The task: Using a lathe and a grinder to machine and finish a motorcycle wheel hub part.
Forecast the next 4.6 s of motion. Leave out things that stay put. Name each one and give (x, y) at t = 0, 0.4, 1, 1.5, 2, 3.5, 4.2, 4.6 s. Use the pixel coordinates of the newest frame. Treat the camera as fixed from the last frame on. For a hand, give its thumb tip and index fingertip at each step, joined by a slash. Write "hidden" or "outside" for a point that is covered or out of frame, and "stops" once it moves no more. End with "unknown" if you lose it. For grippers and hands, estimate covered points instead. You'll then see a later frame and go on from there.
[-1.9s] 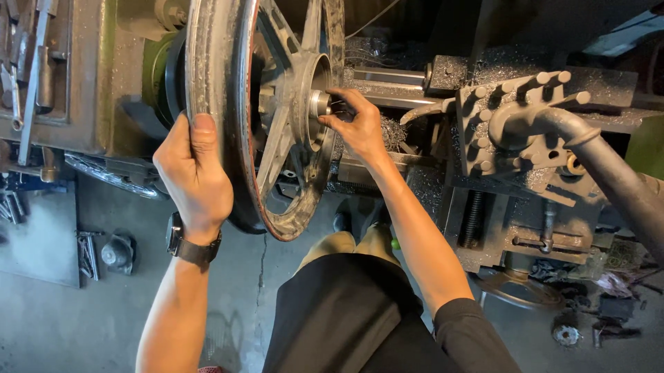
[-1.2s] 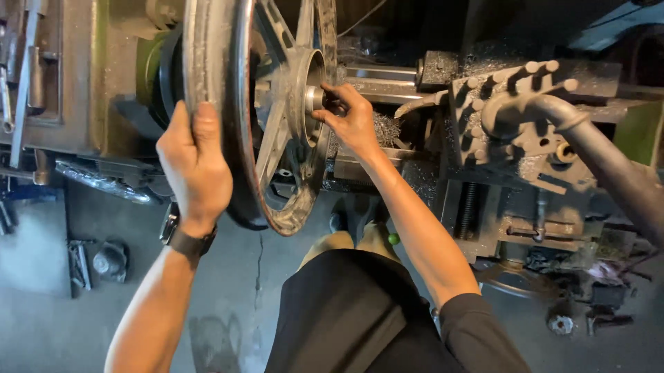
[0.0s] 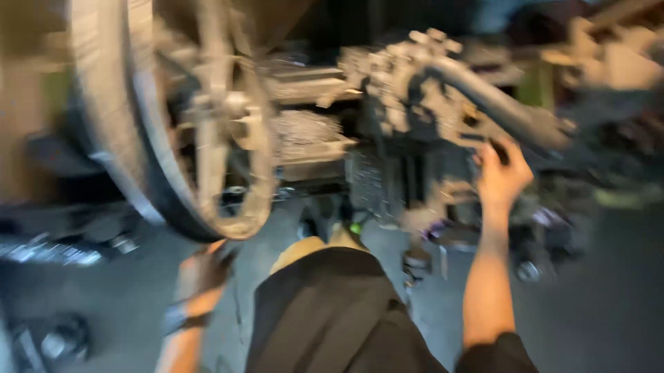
shiny thin steel sleeve: (237, 104) hidden hidden hidden hidden (390, 194) (423, 190) hidden
thick brownish metal bushing: (472, 116) (388, 114) (274, 112) (271, 108) (271, 113) hidden hidden hidden
left hand: (227, 259)/(224, 243) (224, 137)/(233, 115) (240, 103)/(243, 98) (239, 99)/(237, 99) (239, 98)/(237, 99) (402, 211)/(403, 181) (434, 207)/(440, 176) (267, 260)/(266, 266)
right hand: (483, 148)/(489, 139) (469, 119)/(479, 103) (274, 119)/(278, 101) (267, 115)/(275, 98) (273, 115)/(282, 99) (470, 104)/(484, 96) (483, 126)/(501, 115) (387, 174)/(390, 166)

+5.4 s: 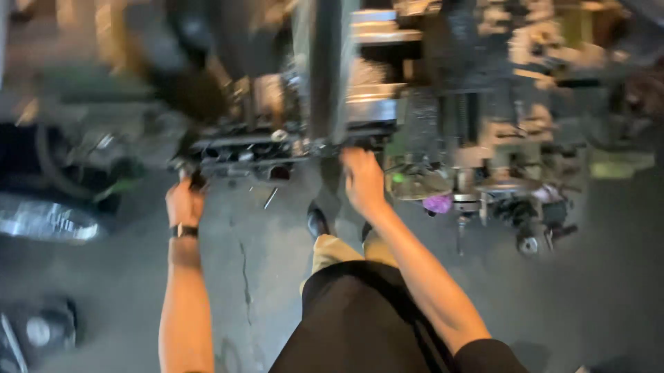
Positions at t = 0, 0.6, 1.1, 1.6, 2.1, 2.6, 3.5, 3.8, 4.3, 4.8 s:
tool post with long clamping lever: outside outside (499, 11) (486, 14) (484, 12) (485, 5) (482, 24) (482, 24) hidden hidden
ball-ended cross-slide crank: (466, 212) (466, 212) (466, 212) (466, 212) (466, 212) (466, 212) (466, 212) (466, 212) (457, 216) (443, 225)
carriage handwheel: (499, 186) (499, 186) (499, 186) (499, 186) (499, 186) (499, 186) (499, 186) (499, 186) (475, 199) (469, 209)
left hand: (188, 172)/(198, 175) (364, 183)/(364, 183) (460, 81)/(429, 41) (463, 59)/(441, 32) (463, 62)/(444, 28) (461, 60)/(445, 28) (462, 174)/(450, 161) (444, 202)/(427, 201) (466, 224)/(464, 230) (443, 239)/(444, 246)
right hand: (348, 164)/(348, 160) (571, 168)/(566, 165) outside outside outside outside (615, 36)/(647, 20) (554, 175)/(560, 167) (458, 206)/(447, 209) (456, 214)/(452, 211)

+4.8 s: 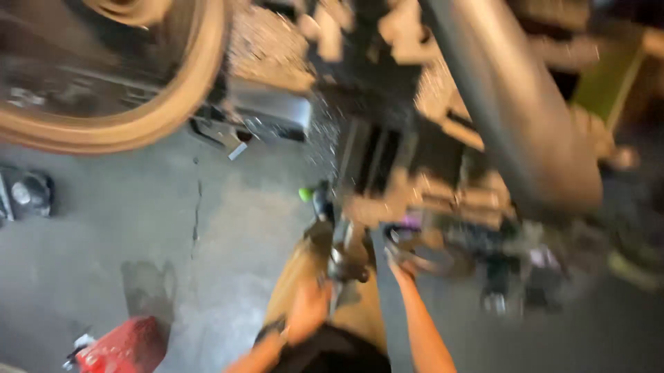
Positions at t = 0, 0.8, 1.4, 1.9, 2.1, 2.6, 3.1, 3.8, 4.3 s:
ball-ended cross-slide crank: (344, 271) (341, 279) (331, 270) (318, 261) (316, 257) (314, 263) (319, 257) (314, 250) (314, 256)
carriage handwheel: (425, 252) (423, 254) (413, 247) (405, 234) (401, 235) (403, 235) (402, 237) (398, 245) (397, 244)
left hand: (334, 288)/(332, 295) (326, 292)/(322, 278) (328, 277)/(321, 273) (312, 270)/(304, 267) (311, 265)/(303, 264) (306, 270)/(301, 266) (333, 282)/(330, 287) (329, 267)/(326, 265) (316, 266)/(305, 265)
right hand: (402, 253)/(399, 248) (397, 265)/(396, 266) (410, 249)/(415, 244) (395, 238)/(398, 233) (432, 254)/(425, 260) (368, 228)/(374, 227) (428, 258)/(424, 264) (415, 265)/(407, 264) (418, 257)/(424, 248)

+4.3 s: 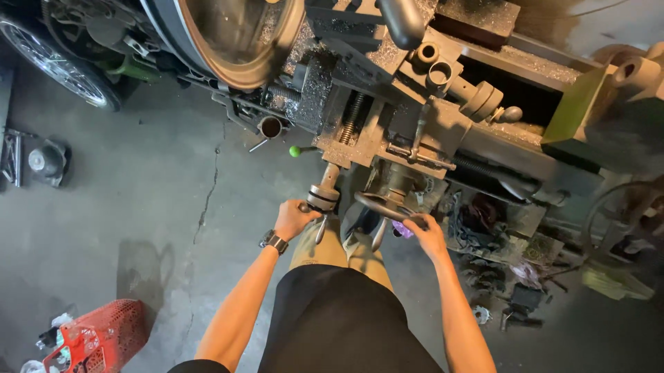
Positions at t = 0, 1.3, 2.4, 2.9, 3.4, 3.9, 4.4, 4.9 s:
T-handle socket wrench: (417, 142) (487, 76) (476, 27) (469, 23) (506, 128) (414, 148) stops
ball-ended cross-slide crank: (320, 207) (422, 147) hidden hidden hidden hidden (320, 210) (318, 207)
left hand: (320, 215)/(310, 215) (474, 46)/(468, 31) (480, 52)/(462, 33) (483, 58)/(464, 34) (482, 52)/(469, 32) (415, 122)/(405, 94) (319, 198)/(328, 206) (327, 202)/(328, 204)
right hand: (407, 222)/(413, 218) (509, 92)/(514, 81) (497, 15)/(488, 16) (490, 9)/(481, 16) (504, 141)/(502, 137) (405, 160)/(406, 147) (407, 221)/(416, 213) (404, 221)/(409, 220)

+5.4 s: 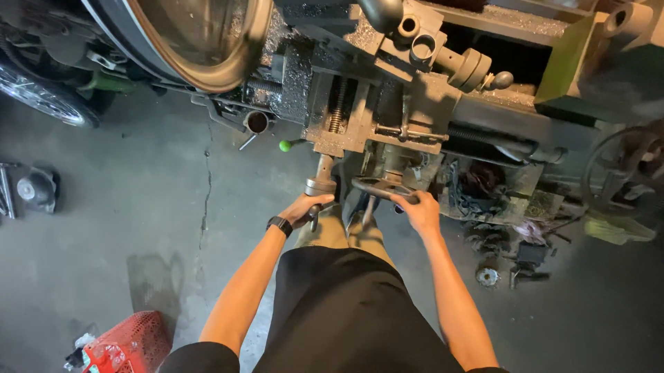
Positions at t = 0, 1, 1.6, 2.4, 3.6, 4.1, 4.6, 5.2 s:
left hand: (329, 196)/(330, 192) (331, 197)/(327, 190) (333, 196)/(320, 193) (334, 197)/(312, 195) (326, 215)/(315, 191) (329, 216)/(309, 193) (332, 217)/(303, 194) (334, 216)/(302, 195)
right hand: (394, 198)/(410, 200) (414, 192)/(413, 185) stops

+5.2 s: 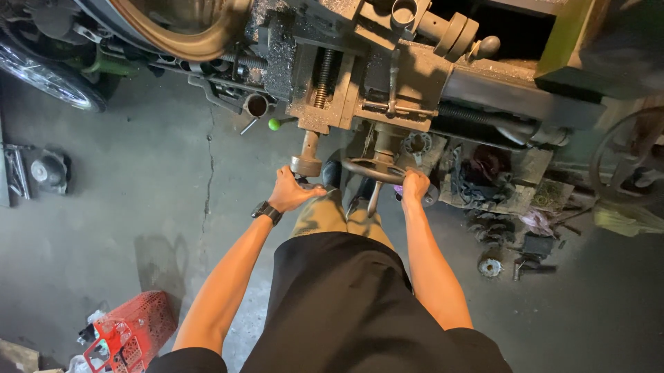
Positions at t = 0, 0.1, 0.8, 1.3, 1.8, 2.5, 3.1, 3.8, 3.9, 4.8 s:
left hand: (324, 193)/(293, 173) (324, 193)/(293, 173) (327, 193)/(292, 170) (328, 192)/(291, 171) (329, 191)/(291, 172) (323, 191)/(289, 171) (321, 188)/(290, 174) (323, 188)/(290, 173) (326, 189)/(290, 166) (388, 185)/(374, 174)

